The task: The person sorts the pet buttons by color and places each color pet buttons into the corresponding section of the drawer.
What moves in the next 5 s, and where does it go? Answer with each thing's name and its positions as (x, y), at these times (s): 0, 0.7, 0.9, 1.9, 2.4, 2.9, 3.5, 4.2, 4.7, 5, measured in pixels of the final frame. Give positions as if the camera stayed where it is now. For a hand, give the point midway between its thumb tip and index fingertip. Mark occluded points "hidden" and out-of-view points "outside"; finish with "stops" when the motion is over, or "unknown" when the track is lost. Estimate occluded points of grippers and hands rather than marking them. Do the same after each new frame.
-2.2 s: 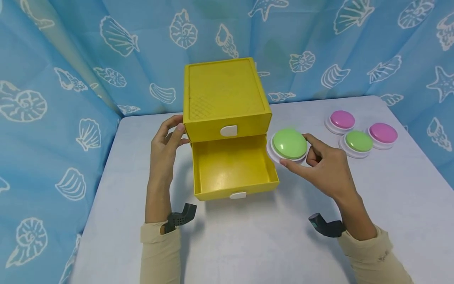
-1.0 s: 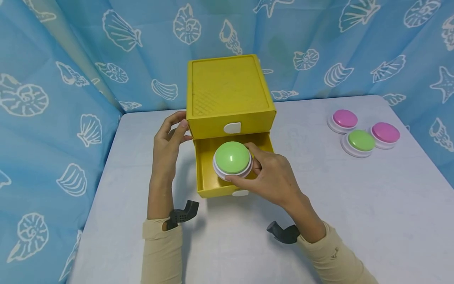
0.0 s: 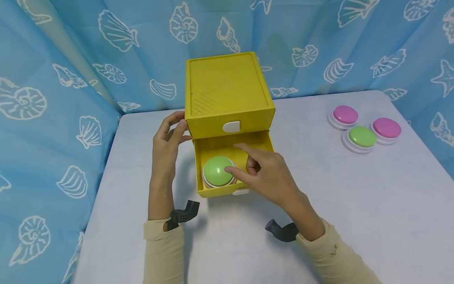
green pet button: (360, 139) (360, 139) (360, 139) (361, 138) (362, 138) (356, 133) (320, 133) (290, 144) (273, 152) (265, 155)
right hand: (236, 162) (292, 138) (311, 133) (360, 136) (361, 140) (353, 138) (320, 138) (293, 149) (277, 156) (269, 158)

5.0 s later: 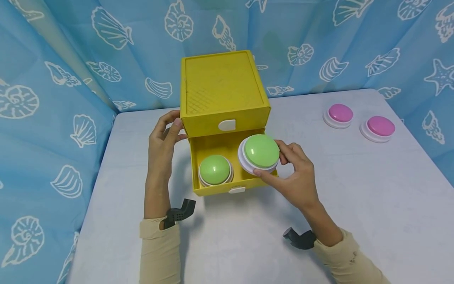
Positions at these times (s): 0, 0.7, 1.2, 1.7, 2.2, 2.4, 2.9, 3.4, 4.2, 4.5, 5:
green pet button: (260, 154) (251, 160) (251, 160) (251, 160) (251, 160) (251, 160) (251, 160) (251, 160) hidden hidden hidden
yellow drawer with white handle: (233, 162) (233, 162) (233, 162) (232, 161) (231, 156) (231, 154) (230, 151) (229, 147) (226, 143) stops
right hand: (265, 157) (270, 172) (246, 194) (246, 189) (245, 182) (244, 179) (243, 173) (240, 161) (236, 147) (237, 156) (236, 161)

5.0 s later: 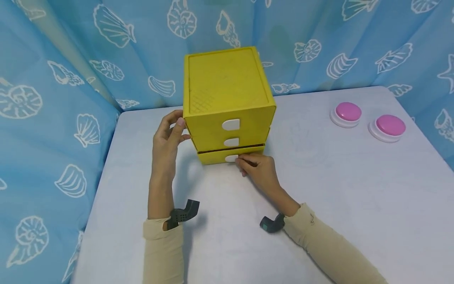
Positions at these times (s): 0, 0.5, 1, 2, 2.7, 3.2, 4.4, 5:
yellow drawer with white handle: (231, 156) (233, 163) (235, 169) (236, 177) (237, 180) stops
right hand: (240, 160) (243, 174) (246, 189) (250, 205) (251, 211) (294, 192) (351, 118) (350, 117)

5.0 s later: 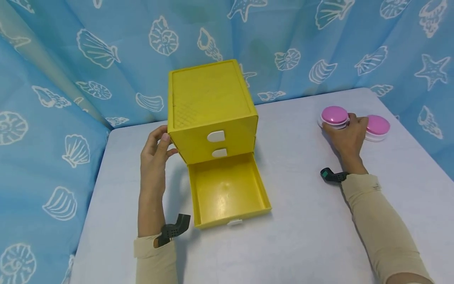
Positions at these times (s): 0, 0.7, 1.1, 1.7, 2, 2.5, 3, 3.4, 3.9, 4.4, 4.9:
pink pet button: (333, 118) (330, 122) (327, 126) (323, 129) (322, 132) (319, 136) (316, 138) (314, 140) (312, 143) (308, 146) (306, 148)
right hand: (335, 120) (331, 124) (329, 128) (325, 132) (323, 135) (322, 138) (320, 141) (317, 143) (315, 145) (312, 148) (310, 150)

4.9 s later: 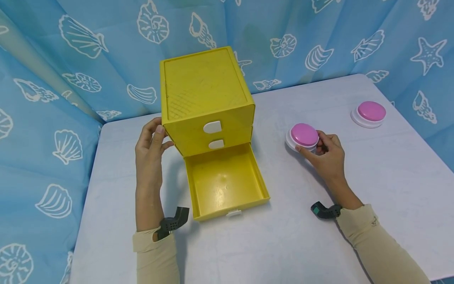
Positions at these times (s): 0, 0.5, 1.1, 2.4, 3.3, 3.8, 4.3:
pink pet button: (303, 137) (299, 141) (293, 146) (286, 154) (278, 160) (271, 164) (264, 169)
right hand: (307, 140) (303, 143) (298, 149) (291, 157) (284, 163) (279, 167) (272, 172)

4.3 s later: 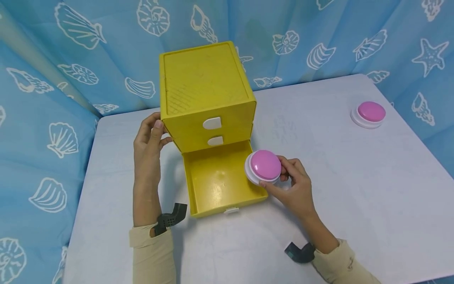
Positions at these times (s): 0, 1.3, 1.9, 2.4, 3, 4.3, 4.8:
pink pet button: (264, 167) (241, 184) (227, 190) (205, 187) (207, 182) (212, 195) (212, 195)
right hand: (271, 170) (248, 185) (234, 190) (225, 192) (219, 186) (272, 147) (353, 122)

